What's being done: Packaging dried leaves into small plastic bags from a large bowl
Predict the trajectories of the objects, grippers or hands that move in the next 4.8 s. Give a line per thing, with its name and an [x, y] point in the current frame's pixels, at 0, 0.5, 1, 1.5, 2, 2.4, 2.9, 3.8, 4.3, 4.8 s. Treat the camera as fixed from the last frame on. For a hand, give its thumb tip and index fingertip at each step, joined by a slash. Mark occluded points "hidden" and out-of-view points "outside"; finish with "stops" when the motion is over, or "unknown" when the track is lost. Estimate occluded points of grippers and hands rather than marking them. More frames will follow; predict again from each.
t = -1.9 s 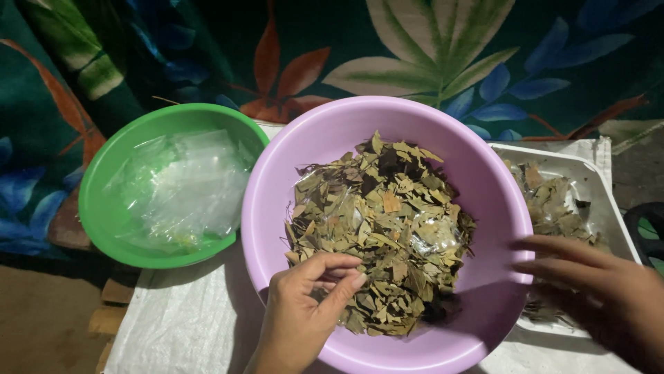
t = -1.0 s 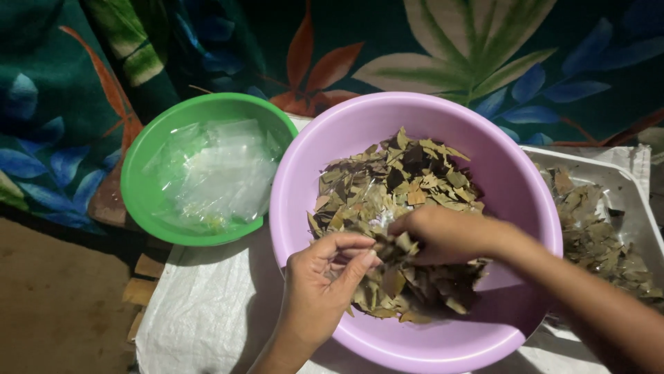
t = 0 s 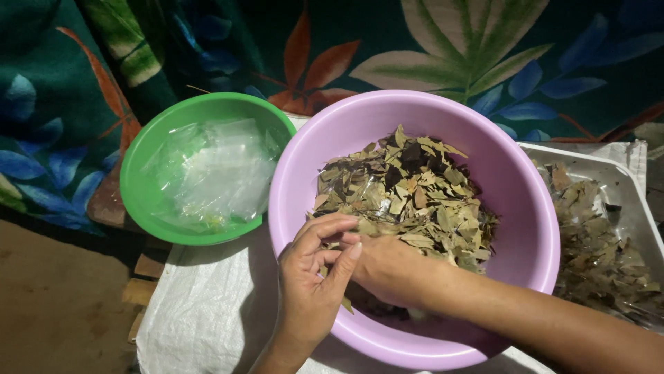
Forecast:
small clear plastic bag: [355, 255] [396, 269] [391, 267] [393, 274] [386, 280] [391, 277] [393, 282] [397, 277] [402, 274] [399, 271]
dark dried leaf piece: hidden hidden hidden [422, 243] [435, 237] [427, 252] [408, 271] [409, 269] [421, 271] [414, 264]
left hand: [356, 245]/[355, 224] [393, 266]/[395, 246] [379, 258]/[381, 250] [394, 270]/[386, 250] [391, 269]/[389, 235] [400, 278]/[390, 230] [403, 283]/[389, 227] [394, 277]/[373, 207] [400, 276]/[379, 214] [400, 278]/[377, 215]
right hand: [359, 262]/[349, 257] [402, 255]/[400, 250] [429, 235]/[430, 235] [431, 251]/[435, 253] [450, 252]/[432, 241] [442, 249]/[435, 250] [416, 272]/[414, 271] [419, 271]/[423, 271] [439, 273]/[430, 268] [425, 261]/[431, 259]

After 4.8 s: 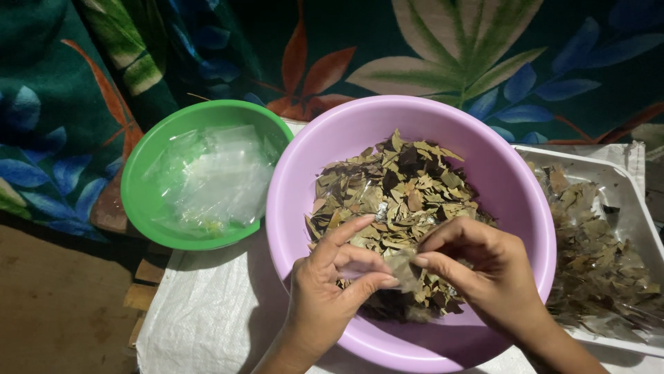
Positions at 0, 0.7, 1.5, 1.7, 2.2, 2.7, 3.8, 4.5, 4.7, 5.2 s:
small clear plastic bag: [392, 272] [392, 272] [393, 274] [390, 275] [384, 272] [395, 271] [398, 281] [399, 283] [396, 286] [391, 294]
dark dried leaf piece: [407, 265] [407, 261] [415, 265] [407, 267] [414, 268] [442, 269] [434, 270] [432, 276] [417, 278] hidden
left hand: [393, 280]/[369, 217] [393, 279]/[367, 212] [389, 264]/[379, 261] [390, 265]/[380, 262] [381, 261]/[368, 254] [377, 259]/[363, 246] [381, 262]/[369, 262] [374, 263]/[371, 268] [386, 274]/[376, 270] [393, 280]/[384, 273]
right hand: [417, 262]/[423, 260] [417, 264]/[428, 265] [427, 267]/[430, 261] [417, 270]/[421, 266] [427, 276]/[414, 270] [459, 275]/[468, 282] [450, 277]/[457, 287] [449, 285]/[457, 295] [437, 284]/[437, 294] [392, 305]/[387, 300]

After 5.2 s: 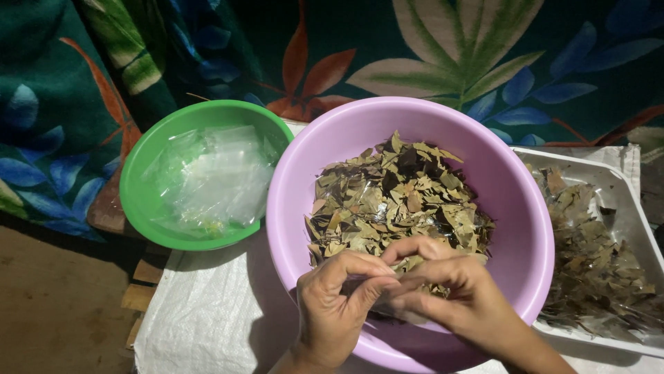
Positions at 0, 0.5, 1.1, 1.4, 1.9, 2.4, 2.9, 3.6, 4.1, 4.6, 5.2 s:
small clear plastic bag: [392, 295] [386, 273] [392, 273] [395, 268] [400, 278] [392, 272] [389, 270] [391, 271] [400, 279] [404, 282] [399, 277]
dark dried leaf piece: hidden hidden [407, 268] [447, 246] [451, 276] [433, 277] [430, 267] [431, 265] [420, 277] [416, 281] [405, 281]
left hand: [394, 281]/[385, 274] [376, 256]/[375, 272] [394, 275]/[402, 259] [388, 266]/[382, 253] [389, 270]/[382, 255] [379, 262]/[374, 253] [375, 258]/[373, 250] [372, 263]/[377, 263] [390, 287]/[392, 274] [394, 287]/[394, 269] [395, 286]/[390, 263]
right hand: [392, 306]/[387, 301] [435, 312]/[431, 316] [420, 271]/[421, 273] [464, 251]/[465, 256] [471, 282]/[469, 285] [451, 286]/[458, 290] [451, 273]/[456, 278] [450, 273]/[457, 274] [441, 273]/[439, 289] [433, 280]/[441, 298] [413, 289]/[375, 275]

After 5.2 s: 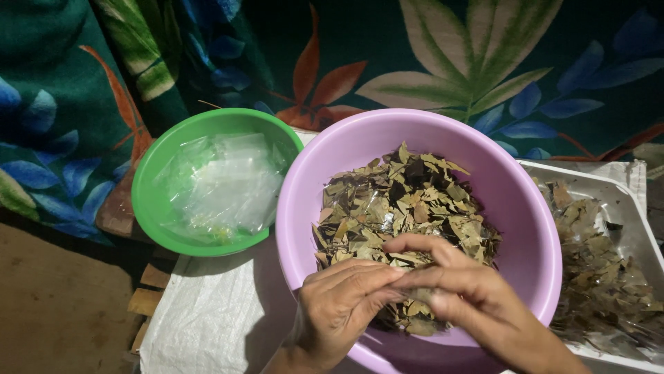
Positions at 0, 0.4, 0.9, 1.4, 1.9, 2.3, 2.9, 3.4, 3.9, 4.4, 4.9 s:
small clear plastic bag: [411, 288] [405, 293] [417, 281] [411, 281] [396, 280] [399, 277] stops
dark dried leaf piece: [417, 292] hidden hidden hidden hidden hidden hidden hidden hidden hidden [405, 266]
left hand: [406, 297]/[401, 274] [403, 286]/[405, 289] [400, 280]/[397, 279] [395, 275]/[393, 274] [416, 315]/[400, 248] [420, 299]/[411, 272] [389, 273]/[384, 273] [397, 282]/[393, 280] [397, 279]/[393, 280] [389, 284]/[370, 221] [394, 280]/[383, 235]
right hand: [426, 300]/[387, 285] [387, 322]/[373, 293] [409, 301]/[382, 287] [419, 301]/[390, 285] [402, 322]/[368, 280] [409, 314]/[381, 288] [419, 298]/[398, 276] [404, 291]/[396, 280] [400, 295]/[376, 281] [421, 290]/[394, 288] [440, 303]/[431, 286]

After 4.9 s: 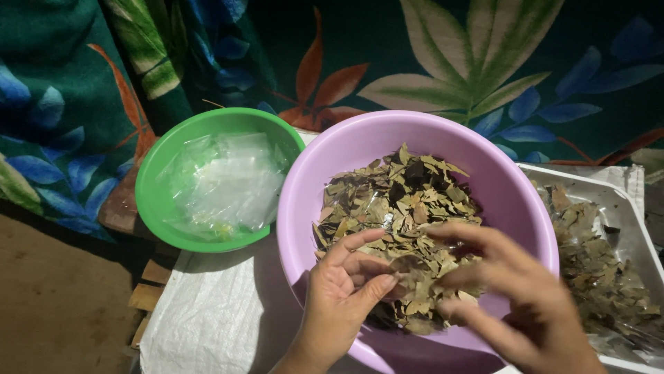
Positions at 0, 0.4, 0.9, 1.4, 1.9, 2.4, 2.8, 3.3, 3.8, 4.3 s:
small clear plastic bag: [400, 274] [398, 273] [393, 281] [391, 284] [394, 283] [385, 273] [384, 272] [378, 274] [384, 274] [391, 271]
left hand: [396, 280]/[385, 235] [398, 284]/[383, 236] [374, 264]/[383, 228] [401, 286]/[366, 219] [400, 283]/[373, 221] [378, 262]/[354, 217] [378, 261]/[362, 222] [389, 272]/[370, 245] [378, 261]/[367, 241] [384, 266]/[383, 253]
right hand: [442, 302]/[433, 285] [433, 279]/[433, 274] [397, 303]/[390, 291] [409, 286]/[406, 280] [410, 297]/[391, 294] [412, 288]/[399, 276] [409, 283]/[393, 268] [403, 287]/[397, 270] [405, 284]/[394, 269] [390, 277]/[406, 277]

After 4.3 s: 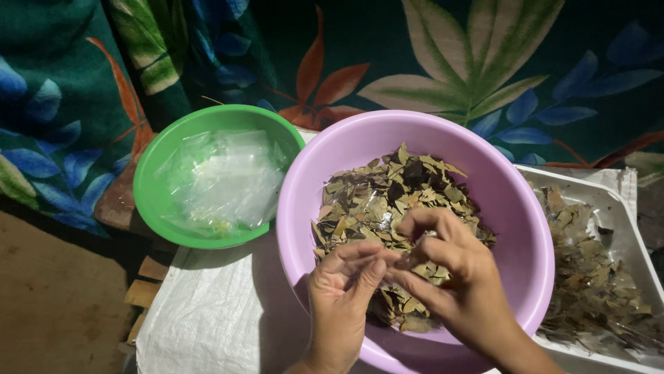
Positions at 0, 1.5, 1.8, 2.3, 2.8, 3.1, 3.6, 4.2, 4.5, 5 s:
small clear plastic bag: [392, 268] [405, 277] [403, 272] [400, 275] [398, 268] [412, 276] [408, 277] [408, 275] [411, 278] [405, 273]
left hand: [385, 262]/[384, 250] [397, 280]/[403, 258] [397, 260]/[403, 253] [390, 261]/[391, 259] [383, 258]/[381, 254] [393, 270]/[394, 265] [396, 271]/[399, 262] [395, 271]/[394, 265] [394, 269]/[398, 261] [390, 263]/[390, 259]
right hand: [391, 273]/[406, 274] [422, 281]/[415, 274] [414, 281]/[395, 257] [408, 291]/[381, 273] [411, 268]/[405, 269] [454, 271]/[436, 258] [454, 276]/[446, 268] [466, 288]/[451, 285] [451, 267]/[425, 253] [439, 251]/[428, 228]

